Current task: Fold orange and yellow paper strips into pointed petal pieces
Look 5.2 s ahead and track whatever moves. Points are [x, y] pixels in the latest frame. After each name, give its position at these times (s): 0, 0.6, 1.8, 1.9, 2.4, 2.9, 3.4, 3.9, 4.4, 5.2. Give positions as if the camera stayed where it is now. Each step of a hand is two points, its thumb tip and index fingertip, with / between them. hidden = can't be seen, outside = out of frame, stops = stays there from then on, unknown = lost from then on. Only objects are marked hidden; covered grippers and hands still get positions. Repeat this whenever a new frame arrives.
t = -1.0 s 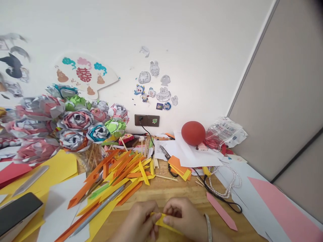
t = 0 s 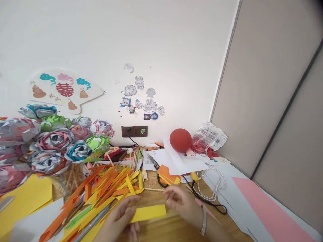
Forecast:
yellow paper strip: [147, 213] [147, 214] [157, 217] [155, 215] [154, 220] [153, 220] [153, 219] [153, 215] [154, 218] [151, 219]
left hand: [138, 203]/[142, 200] [151, 216]/[148, 227] [146, 223]/[152, 230] [146, 224]/[153, 227] [150, 231]/outside [149, 232]/[148, 241] [149, 232]/[150, 236] [150, 231]/[151, 233] [149, 231]/[151, 233] [136, 212]/[143, 207]
right hand: [165, 202]/[163, 197] [150, 227]/[150, 223] [153, 234]/[150, 232] [154, 231]/[153, 232] outside [159, 238]/[158, 235] [159, 230]/[157, 232] [156, 235]/[157, 227] [161, 228]/[160, 220] outside/[154, 224]

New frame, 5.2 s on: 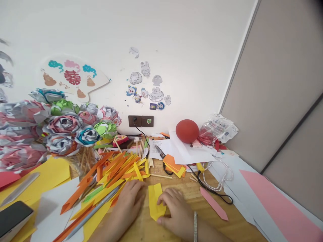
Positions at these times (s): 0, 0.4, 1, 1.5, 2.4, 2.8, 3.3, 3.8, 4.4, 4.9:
left hand: [143, 195]/[148, 190] [149, 204]/[153, 208] [149, 209]/[156, 206] [155, 211]/[155, 217] [155, 213]/[154, 218] [160, 211]/[156, 216] [157, 211]/[156, 216] [157, 212]/[156, 214] [157, 212]/[155, 214] [148, 198]/[150, 197]
right hand: [159, 222]/[159, 206] [171, 206]/[164, 198] [164, 197]/[165, 202] [163, 205]/[162, 205] [160, 218]/[162, 212] [159, 215]/[162, 211] [157, 227]/[161, 210] [162, 213]/[163, 210] [169, 205]/[165, 202] [161, 222]/[163, 202]

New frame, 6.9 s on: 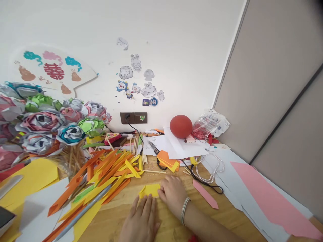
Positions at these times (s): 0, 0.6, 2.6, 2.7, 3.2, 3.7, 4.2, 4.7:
right hand: [160, 188]/[161, 188] [171, 199]/[163, 200] unknown

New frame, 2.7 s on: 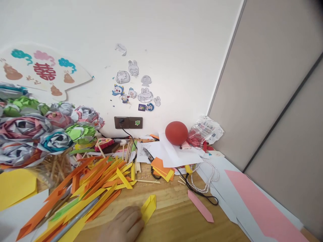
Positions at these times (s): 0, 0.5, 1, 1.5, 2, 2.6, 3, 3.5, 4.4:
yellow paper strip: hidden hidden [146, 204] [144, 204] [142, 203] [142, 203] [142, 202] stops

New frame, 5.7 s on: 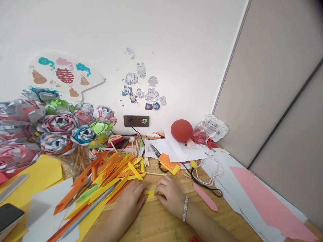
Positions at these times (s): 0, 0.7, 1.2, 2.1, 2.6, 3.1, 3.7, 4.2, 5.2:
yellow paper strip: [150, 194] [153, 197] [154, 200] [154, 194] [152, 192] [152, 190] [154, 188] [153, 189] hidden
left hand: [144, 194]/[147, 193] [149, 197]/[147, 204] [149, 195]/[145, 207] [152, 192]/[148, 204] [150, 192]/[150, 191] [150, 191]/[152, 184] [148, 189]/[145, 195] [145, 188]/[148, 183] [119, 191]/[131, 180]
right hand: [158, 194]/[155, 196] [154, 199]/[155, 196] [155, 197]/[154, 199] [156, 195]/[155, 193] [156, 191]/[152, 189] [157, 190]/[155, 189] [160, 188]/[157, 186] [162, 186]/[158, 182] [176, 174]/[168, 169]

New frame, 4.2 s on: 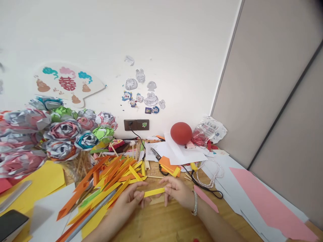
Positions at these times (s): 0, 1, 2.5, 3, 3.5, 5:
orange paper strip: hidden hidden [172, 169] [153, 199] [155, 198] [158, 197]
left hand: [147, 192]/[149, 186] [121, 196]/[132, 184] [135, 201]/[144, 195] [136, 205]/[146, 197] [152, 221]/[158, 211] [159, 226]/[158, 203]
right hand: [163, 189]/[159, 185] [176, 177]/[169, 172] [178, 171]/[175, 175] [161, 202]/[160, 204] [164, 198]/[161, 200] [168, 200]/[168, 190]

